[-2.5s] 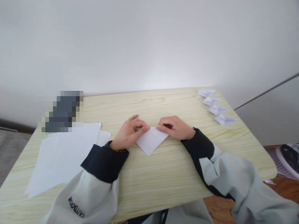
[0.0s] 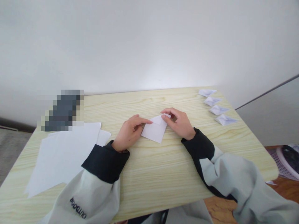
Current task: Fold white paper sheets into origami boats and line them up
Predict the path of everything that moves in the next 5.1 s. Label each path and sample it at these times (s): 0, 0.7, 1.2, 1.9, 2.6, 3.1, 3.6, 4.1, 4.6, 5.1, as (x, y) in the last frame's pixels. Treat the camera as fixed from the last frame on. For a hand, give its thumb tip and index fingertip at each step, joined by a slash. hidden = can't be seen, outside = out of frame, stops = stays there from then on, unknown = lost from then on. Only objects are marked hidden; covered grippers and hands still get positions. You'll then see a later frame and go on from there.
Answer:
partly folded white paper boat: (156, 128) (156, 126) (152, 118) stops
left hand: (144, 125)/(153, 124) (147, 124)/(151, 122) (147, 124)/(149, 122) (152, 132)/(155, 125) (152, 133)/(159, 127) (153, 133)/(158, 127) (154, 132)/(158, 127) (153, 133)/(158, 127) (151, 134)/(156, 128) (150, 135)/(154, 130)
right hand: (163, 116)/(161, 114) (162, 119)/(159, 112) (159, 124)/(156, 125) (160, 118)/(162, 121) (160, 118)/(162, 119) (160, 117)/(162, 118) (160, 118)/(162, 118) (162, 122)/(160, 115) (167, 119)/(161, 112) (166, 121)/(159, 112)

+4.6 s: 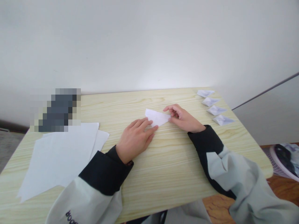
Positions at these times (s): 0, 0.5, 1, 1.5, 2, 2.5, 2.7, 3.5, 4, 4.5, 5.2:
left hand: (154, 134)/(158, 128) (152, 135)/(156, 130) (153, 134)/(157, 130) (154, 135)/(156, 131) (152, 135)/(155, 132) (151, 136)/(155, 132) (151, 135)/(156, 131) (152, 134)/(157, 131) (152, 133)/(156, 131) (153, 134)/(157, 132) (151, 124)/(150, 116)
right hand: (168, 119)/(163, 112) (168, 121)/(161, 112) (161, 125)/(162, 115) (160, 126)/(161, 114) (172, 121)/(162, 111) (172, 120)/(164, 112) (165, 121)/(163, 114) (160, 126)/(161, 117) (160, 127)/(162, 117) (160, 127)/(161, 115) (158, 124)/(157, 114)

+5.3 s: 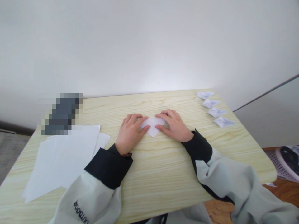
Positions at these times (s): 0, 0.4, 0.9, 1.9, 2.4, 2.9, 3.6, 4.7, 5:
left hand: (148, 126)/(148, 118) (148, 126)/(148, 121) (148, 124)/(146, 123) (150, 127)/(149, 128) (149, 128)/(150, 128) (146, 135)/(149, 129) (145, 124)/(143, 115) (153, 128)/(147, 121) (151, 125)/(147, 123)
right hand: (156, 127)/(155, 116) (156, 126)/(155, 118) (157, 124)/(158, 123) (158, 127)/(154, 127) (159, 127)/(154, 128) (162, 130)/(156, 127) (159, 123)/(159, 120) (160, 118)/(163, 127) (161, 118)/(161, 128)

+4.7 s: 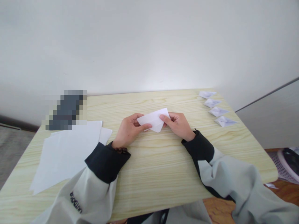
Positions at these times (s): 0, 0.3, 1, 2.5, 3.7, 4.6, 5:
left hand: (154, 126)/(148, 119) (151, 123)/(147, 121) (153, 123)/(151, 122) (147, 118)/(147, 123) (144, 121)/(146, 120) stops
right hand: (160, 116)/(164, 126) (161, 117)/(161, 126) (157, 126)/(159, 128) (161, 122)/(161, 125) (163, 120)/(160, 121) (163, 119)/(161, 119) (163, 119)/(161, 118)

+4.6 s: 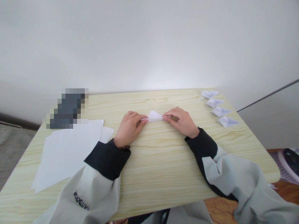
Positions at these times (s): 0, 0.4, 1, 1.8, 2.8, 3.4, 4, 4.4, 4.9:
right hand: (164, 118)/(163, 118) (164, 118)/(162, 117) (164, 116)/(162, 116) (164, 117)/(156, 116) (163, 117)/(157, 115) (165, 118)/(153, 117) (167, 119)/(156, 124) (168, 121)/(161, 122) (161, 122)/(159, 120)

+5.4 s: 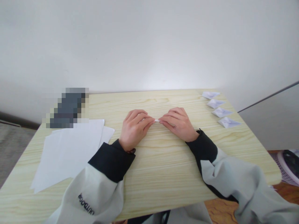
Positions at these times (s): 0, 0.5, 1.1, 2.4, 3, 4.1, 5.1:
left hand: (154, 121)/(155, 121) (151, 120)/(147, 121) (149, 116)/(147, 116) (145, 114)/(146, 114) (148, 119)/(148, 118) (145, 118)/(147, 118) (152, 121)/(153, 120)
right hand: (161, 123)/(159, 122) (163, 121)/(160, 121) (167, 116)/(164, 115) (170, 114)/(169, 116) (169, 116)/(167, 117) (168, 118)/(165, 119) (164, 122)/(163, 122)

